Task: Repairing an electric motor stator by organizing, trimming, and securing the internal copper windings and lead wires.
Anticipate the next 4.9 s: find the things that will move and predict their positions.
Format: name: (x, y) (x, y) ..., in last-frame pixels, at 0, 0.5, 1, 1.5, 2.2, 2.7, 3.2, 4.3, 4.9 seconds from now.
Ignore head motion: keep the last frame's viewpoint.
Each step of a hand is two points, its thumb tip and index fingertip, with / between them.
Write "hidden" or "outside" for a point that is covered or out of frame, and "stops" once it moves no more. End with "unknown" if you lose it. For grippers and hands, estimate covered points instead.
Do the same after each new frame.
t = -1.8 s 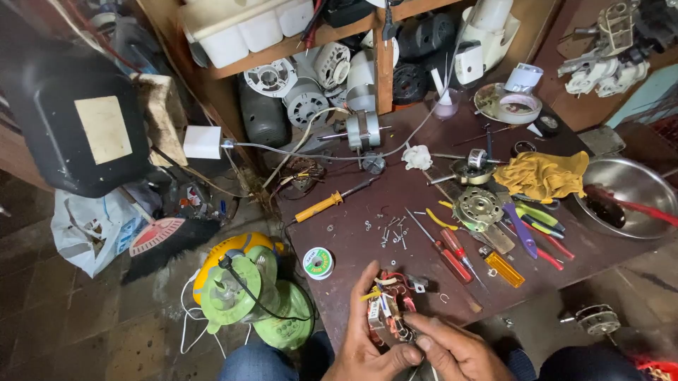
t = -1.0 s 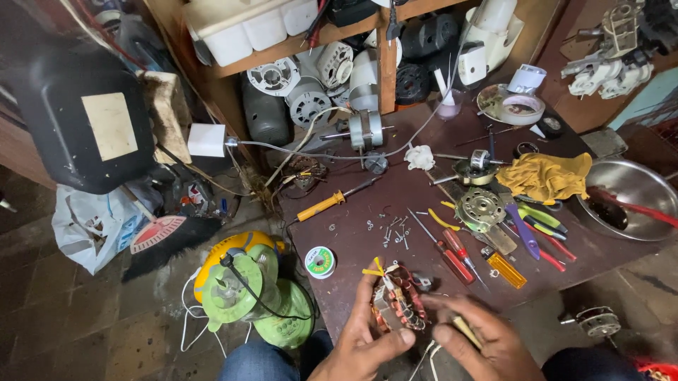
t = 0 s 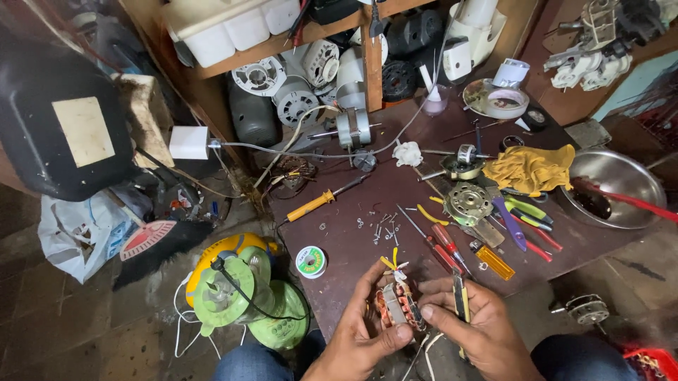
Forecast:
copper-wound motor stator with lead wires: (398, 306) (396, 302) (395, 292) (381, 285) stops
yellow and black utility knife: (461, 300) (462, 300) (461, 288) (425, 306) (425, 306) (429, 310) (445, 317) stops
left hand: (406, 326)/(387, 259) (401, 318)/(383, 260) (379, 295)/(382, 263) (378, 294)/(365, 255) (385, 302)/(365, 255) (388, 306)/(362, 255) stops
right hand: (424, 311)/(419, 287) (422, 317)/(424, 295) (453, 298)/(448, 287) (426, 317)/(413, 287) (428, 317)/(412, 290) (428, 317)/(412, 294) (429, 323)/(413, 297) (429, 317)/(426, 304) (428, 317)/(424, 305)

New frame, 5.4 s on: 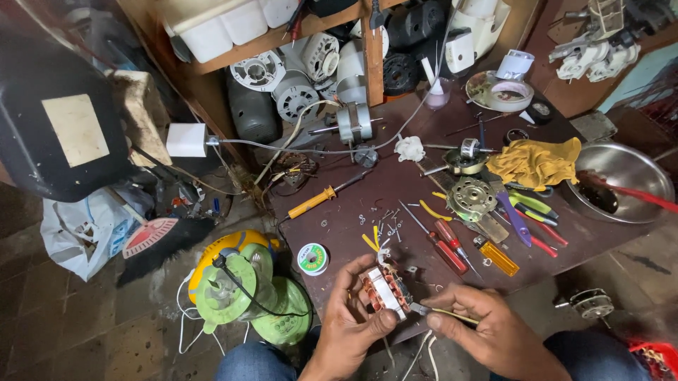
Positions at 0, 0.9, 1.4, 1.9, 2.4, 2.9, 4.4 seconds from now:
copper-wound motor stator with lead wires: (388, 293) (386, 291) (391, 294) (394, 295) (392, 294) (390, 290) (401, 304)
yellow and black utility knife: (451, 315) (461, 310) (456, 323) (458, 319) (456, 319) (463, 329) (457, 311)
left hand: (392, 312)/(374, 259) (389, 308)/(374, 257) (410, 325)/(374, 263) (402, 315)/(380, 265) (391, 299)/(387, 269) (390, 299)/(380, 266) (396, 311)/(398, 274)
right hand: (432, 322)/(424, 313) (431, 319)/(441, 298) (422, 304)/(428, 299) (429, 312)/(441, 311) (430, 311)/(448, 309) (433, 322)/(436, 307) (429, 312)/(424, 310)

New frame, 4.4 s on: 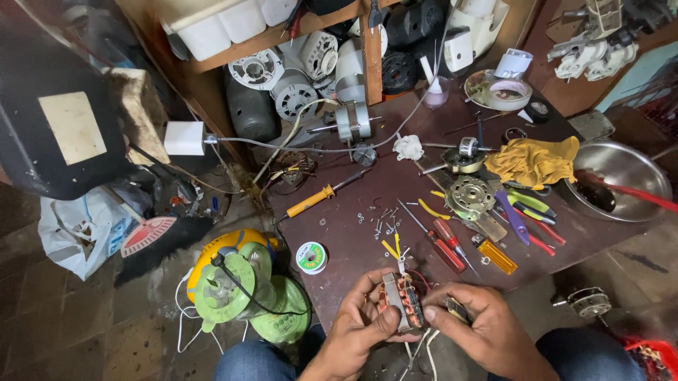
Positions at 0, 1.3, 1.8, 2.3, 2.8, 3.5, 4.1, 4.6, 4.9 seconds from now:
copper-wound motor stator with lead wires: (400, 303) (409, 312) (394, 308) (396, 307) (396, 310) (374, 305) (358, 276) (350, 278) (356, 278)
yellow and black utility knife: (457, 310) (453, 312) (429, 346) (428, 330) (437, 327) (471, 313) (420, 266) (445, 284) (445, 284)
left hand: (395, 310)/(397, 273) (402, 312)/(406, 280) (373, 319)/(398, 272) (379, 315)/(394, 273) (385, 316)/(395, 272) (336, 298)/(372, 258) (327, 270)/(341, 251) (320, 268)/(349, 257) (324, 266)/(354, 258)
right hand: (428, 311)/(423, 309) (426, 319)/(416, 315) (407, 330)/(405, 326) (408, 325)/(404, 320) (408, 325)/(405, 325) (474, 327)/(444, 288) (446, 290)/(433, 292) (578, 235)/(563, 226) (537, 204)/(537, 206)

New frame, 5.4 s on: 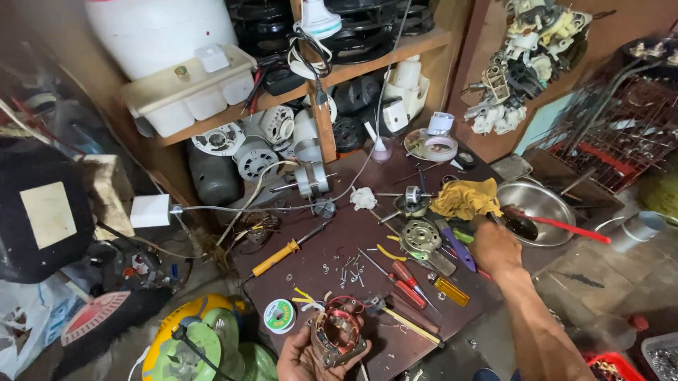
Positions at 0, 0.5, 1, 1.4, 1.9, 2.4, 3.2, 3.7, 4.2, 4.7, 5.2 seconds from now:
copper-wound motor stator with lead wires: (339, 332) (338, 332) (334, 331) (336, 331) (335, 334) (322, 329) (319, 352) (326, 351) (331, 349) (315, 348) (331, 337)
gray-handled scissors: hidden hidden hidden (459, 252) (408, 283) (390, 269) (375, 364) (374, 375) outside (443, 357) (430, 268)
left hand: (304, 326)/(329, 311) (304, 327)/(326, 312) (301, 325)/(319, 307) (304, 326)/(325, 307) (304, 327)/(329, 306) (287, 330)/(309, 293) (295, 366)/(304, 314) (307, 370)/(316, 317) (317, 374)/(324, 321) (282, 350)/(306, 305) (302, 334)/(316, 317)
right hand: (488, 248)/(472, 229) (507, 247)/(476, 232) (481, 241)/(477, 228) (475, 262)/(471, 250) (426, 292)/(417, 279) (425, 281)/(406, 254) outside/(404, 361) outside/(405, 377) outside (465, 367)/(451, 343) (450, 288)/(450, 267)

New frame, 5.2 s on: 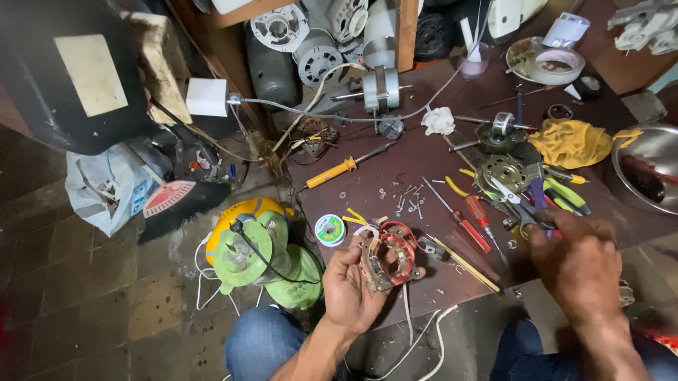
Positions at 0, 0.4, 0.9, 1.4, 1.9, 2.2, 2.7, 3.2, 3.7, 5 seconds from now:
copper-wound motor stator with lead wires: (389, 257) (393, 249) (394, 251) (380, 261) (380, 280) (397, 267) (395, 260) (400, 258) (408, 262) (398, 260)
yellow and black utility knife: (466, 265) (466, 265) (444, 249) (467, 239) (460, 280) (459, 287) (455, 288) (454, 291) (436, 290) (462, 285)
left hand: (359, 248)/(376, 235) (366, 242)/(376, 222) (371, 247)/(371, 227) (354, 247)/(400, 235) (355, 256)/(390, 239) (365, 262)/(380, 237) (373, 261)/(380, 235) (379, 261)/(385, 236) (388, 263)/(393, 237) (400, 281)/(380, 228)
right hand: (533, 234)/(539, 211) (537, 222)/(563, 245) (453, 272)/(451, 238) (480, 257)/(475, 244) (453, 291)/(452, 280) (433, 298)/(425, 281) (440, 295)/(417, 278) (444, 300)/(414, 275) (439, 292)/(415, 274) (454, 292)/(422, 270)

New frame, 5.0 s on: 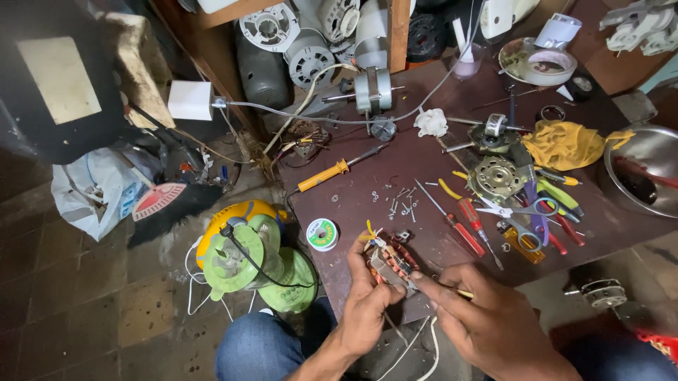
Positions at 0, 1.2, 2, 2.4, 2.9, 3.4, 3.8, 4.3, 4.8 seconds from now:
yellow and black utility knife: (458, 292) (441, 291) (429, 298) (446, 313) (438, 295) (436, 293) (434, 291) (442, 303) (459, 305)
left hand: (394, 289)/(374, 234) (398, 290)/(371, 232) (409, 294)/(372, 237) (391, 281)/(355, 227) (402, 286)/(367, 229) (410, 291)/(377, 233) (411, 298)/(376, 236) (408, 297)/(372, 237) (400, 300)/(368, 233)
right hand: (450, 300)/(417, 278) (447, 300)/(420, 278) (446, 313)/(417, 291) (464, 326)/(427, 306) (449, 301)/(427, 277) (446, 301)/(425, 279) (456, 314)/(423, 289) (461, 324)/(432, 300) (472, 319)/(442, 285)

